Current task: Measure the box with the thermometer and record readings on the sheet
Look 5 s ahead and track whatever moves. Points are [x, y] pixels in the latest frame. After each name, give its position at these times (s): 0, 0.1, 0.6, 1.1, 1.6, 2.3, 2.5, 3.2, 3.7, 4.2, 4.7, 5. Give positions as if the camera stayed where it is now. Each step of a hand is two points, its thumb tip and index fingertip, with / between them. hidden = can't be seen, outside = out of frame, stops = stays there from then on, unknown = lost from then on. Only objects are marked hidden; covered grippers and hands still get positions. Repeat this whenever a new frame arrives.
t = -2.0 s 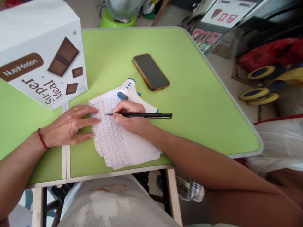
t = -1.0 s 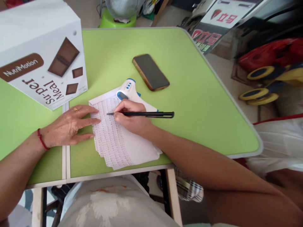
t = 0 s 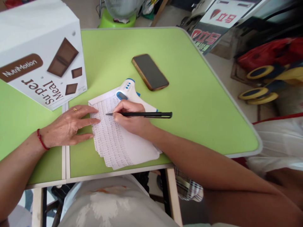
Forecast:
black pen: [139, 114] [139, 115] [120, 129] [118, 129] [118, 129] [118, 129] [118, 129] [118, 129] [118, 129] [118, 129] [118, 129] [127, 131]
white NutriMotion meal box: [45, 54] [45, 54] [45, 54] [51, 63] [55, 68] [82, 85] [84, 86] [85, 85] [71, 72] [50, 61] [49, 59] [51, 58]
white and blue infrared thermometer: [133, 95] [133, 95] [133, 95] [127, 96] [137, 92] [121, 113] [122, 112] [122, 114] [143, 95] [123, 95] [127, 96] [127, 96]
left hand: [94, 135]/[101, 123] [94, 135]/[101, 123] [90, 126]/[94, 114] unknown
right hand: [114, 115]/[116, 117] [114, 114]/[115, 116] [116, 113]/[109, 113] [126, 105]/[134, 102] [121, 111]/[118, 100] [106, 131]/[108, 126] [108, 131]/[104, 120] [108, 133]/[104, 121] [121, 116]/[116, 107] [120, 104]/[127, 100] [115, 117]/[118, 111] [117, 117]/[109, 116]

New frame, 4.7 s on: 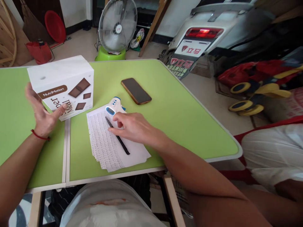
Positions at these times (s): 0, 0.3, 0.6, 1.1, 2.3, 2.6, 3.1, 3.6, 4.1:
black pen: [118, 137] [121, 137] [115, 119] [128, 123] stops
left hand: [69, 106]/[38, 82] [76, 119]/[23, 98] [91, 132]/[94, 122] [96, 144]/[99, 132] stops
right hand: [111, 127]/[113, 122] [113, 126]/[106, 125] [110, 126]/[109, 113] [108, 124]/[107, 123] [109, 125]/[109, 127] [109, 125]/[109, 126] stops

